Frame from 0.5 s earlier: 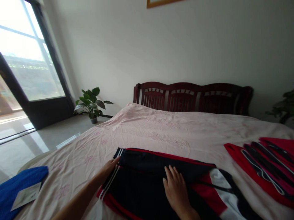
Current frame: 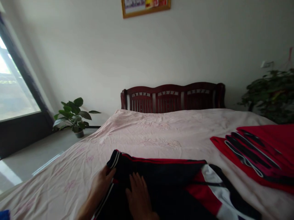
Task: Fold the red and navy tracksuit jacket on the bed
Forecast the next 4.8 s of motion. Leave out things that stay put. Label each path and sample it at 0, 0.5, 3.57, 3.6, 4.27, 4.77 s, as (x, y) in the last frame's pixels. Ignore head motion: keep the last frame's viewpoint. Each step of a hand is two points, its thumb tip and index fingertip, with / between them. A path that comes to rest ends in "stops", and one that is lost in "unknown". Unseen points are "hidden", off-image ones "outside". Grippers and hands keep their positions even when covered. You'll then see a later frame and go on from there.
red and navy tracksuit jacket: (172, 189) (191, 211) (158, 209) (159, 209) (170, 213) (187, 208)
left hand: (115, 168)/(116, 165) (167, 207)/(164, 188) (127, 196)/(126, 192) (127, 199)/(126, 193) (150, 205)/(146, 180) outside

